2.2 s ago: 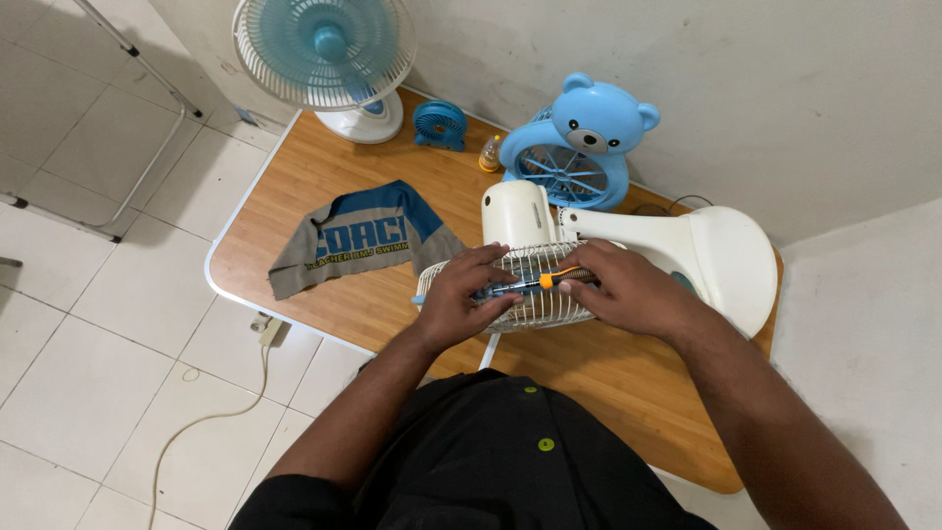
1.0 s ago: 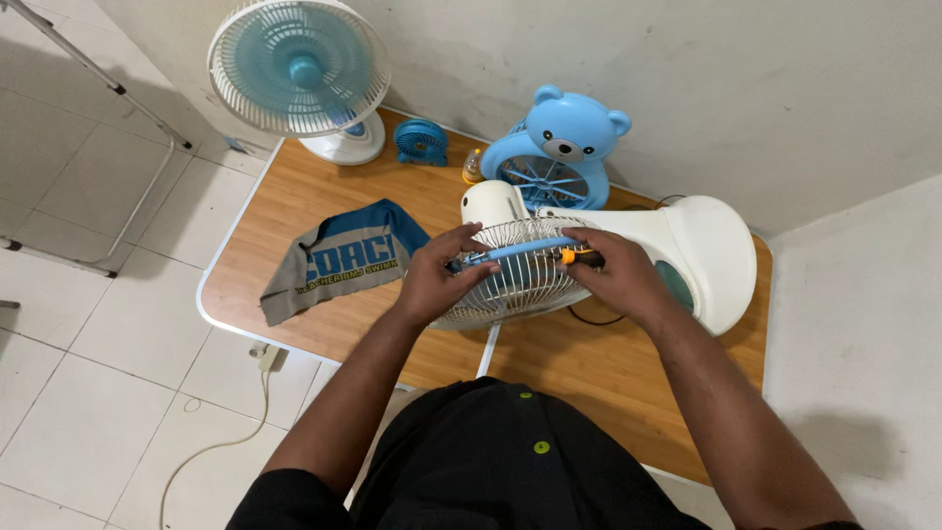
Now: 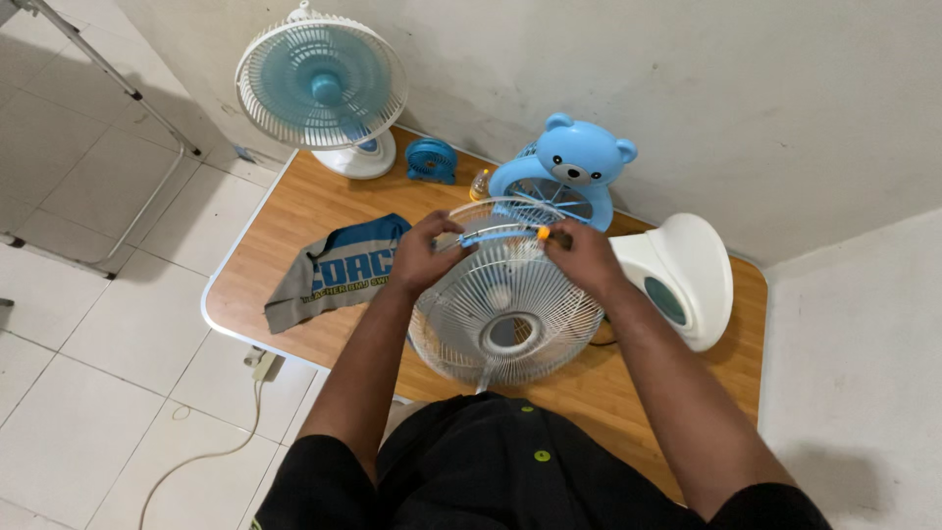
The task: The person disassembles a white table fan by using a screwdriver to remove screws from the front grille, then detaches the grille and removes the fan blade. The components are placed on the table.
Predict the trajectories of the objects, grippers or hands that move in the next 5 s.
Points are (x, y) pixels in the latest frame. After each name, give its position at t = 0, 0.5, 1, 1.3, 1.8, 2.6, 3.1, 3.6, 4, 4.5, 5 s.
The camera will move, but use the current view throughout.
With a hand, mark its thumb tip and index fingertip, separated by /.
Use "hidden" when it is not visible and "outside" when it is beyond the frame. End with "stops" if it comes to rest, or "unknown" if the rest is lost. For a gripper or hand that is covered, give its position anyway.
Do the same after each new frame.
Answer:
orange and black screwdriver: (548, 234) (546, 243) (562, 247) (567, 254) (566, 282) (594, 325) (591, 335) (592, 339) (604, 339) (592, 329) (592, 332)
blue plastic grille ring: (500, 233) (499, 251) (507, 245) (510, 250) (505, 279) (536, 310) (541, 312) (544, 314) (545, 321) (547, 332) (550, 337)
left hand: (474, 246)/(461, 232) (461, 239)/(458, 233) (414, 250)/(405, 232) (405, 277)/(401, 275) (473, 303)/(469, 287) (512, 324)/(503, 306) (521, 327)/(511, 304) (522, 331)/(514, 310) (520, 331)/(511, 313) (526, 342)/(523, 325) (532, 346)/(531, 330)
right hand: (537, 248)/(546, 233) (542, 254)/(550, 246) (553, 256)/(563, 250) (556, 262)/(568, 257) (557, 291)/(562, 278) (591, 339)/(590, 318) (599, 337)/(609, 325) (609, 340)/(616, 328) (599, 354)/(603, 317) (600, 342)/(598, 325) (602, 349)/(600, 324)

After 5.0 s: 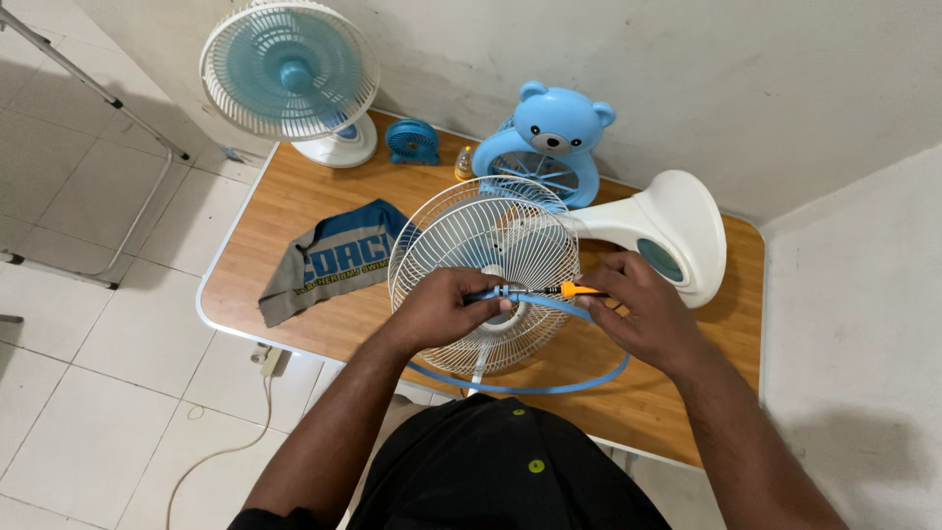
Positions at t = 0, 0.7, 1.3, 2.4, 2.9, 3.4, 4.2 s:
orange and black screwdriver: (571, 290) (579, 306) stops
left hand: (511, 309)/(512, 294) (514, 319)/(507, 309) (514, 323)/(512, 309) (514, 325)/(502, 312) (518, 326)/(505, 317) (520, 329)/(510, 316) (526, 328)/(509, 316)
right hand: (581, 306)/(579, 282) (588, 314)/(585, 304) (590, 312)/(584, 298) (589, 313)/(589, 295) (588, 322)/(590, 300) (592, 323)/(592, 306) (590, 319)/(590, 292)

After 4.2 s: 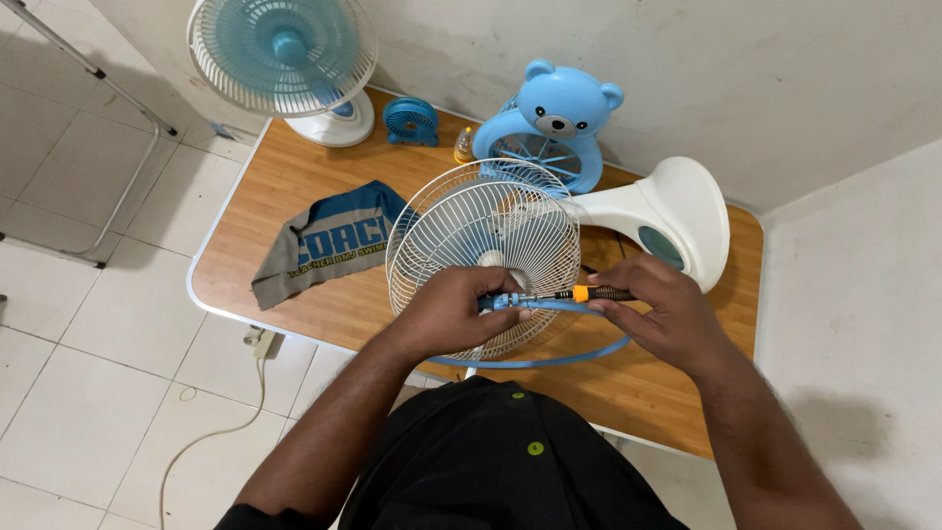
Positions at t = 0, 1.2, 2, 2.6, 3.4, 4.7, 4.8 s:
orange and black screwdriver: (583, 294) (586, 299) (586, 298) (588, 295) (588, 275) stops
right hand: (595, 311)/(595, 283) (598, 311)/(599, 291) (601, 301)/(596, 301) (601, 289)/(596, 297) stops

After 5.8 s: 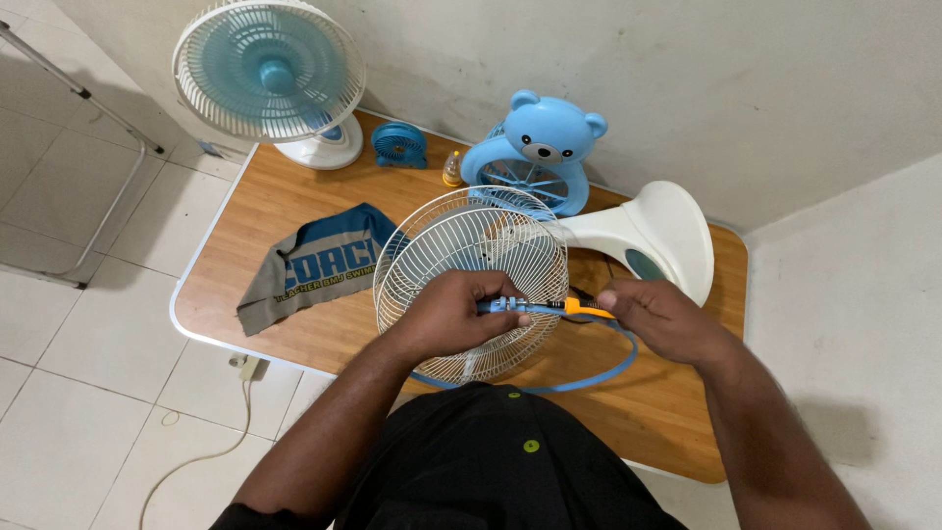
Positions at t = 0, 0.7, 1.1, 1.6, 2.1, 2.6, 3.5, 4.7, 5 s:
orange and black screwdriver: (574, 306) (585, 286) (594, 278) (583, 290) (569, 287) (561, 293) (566, 296) stops
blue plastic grille ring: (530, 309) (529, 299) (525, 288) (530, 294) (524, 301) (523, 305) stops
left hand: (528, 325)/(516, 314) (523, 320)/(524, 301) (500, 311)/(512, 282) (527, 312)/(523, 294) (533, 318)/(526, 299) (536, 321)/(529, 298) (539, 326)/(529, 308) (539, 329)/(533, 304) (539, 329)/(524, 313)
right hand: (601, 301)/(598, 318) (600, 302)/(602, 281) (612, 288)/(615, 270) (574, 304)/(579, 288) (548, 298)/(555, 304) (546, 307)/(543, 302) (550, 316)/(550, 303) (555, 319)/(549, 306) (555, 324)/(553, 311)

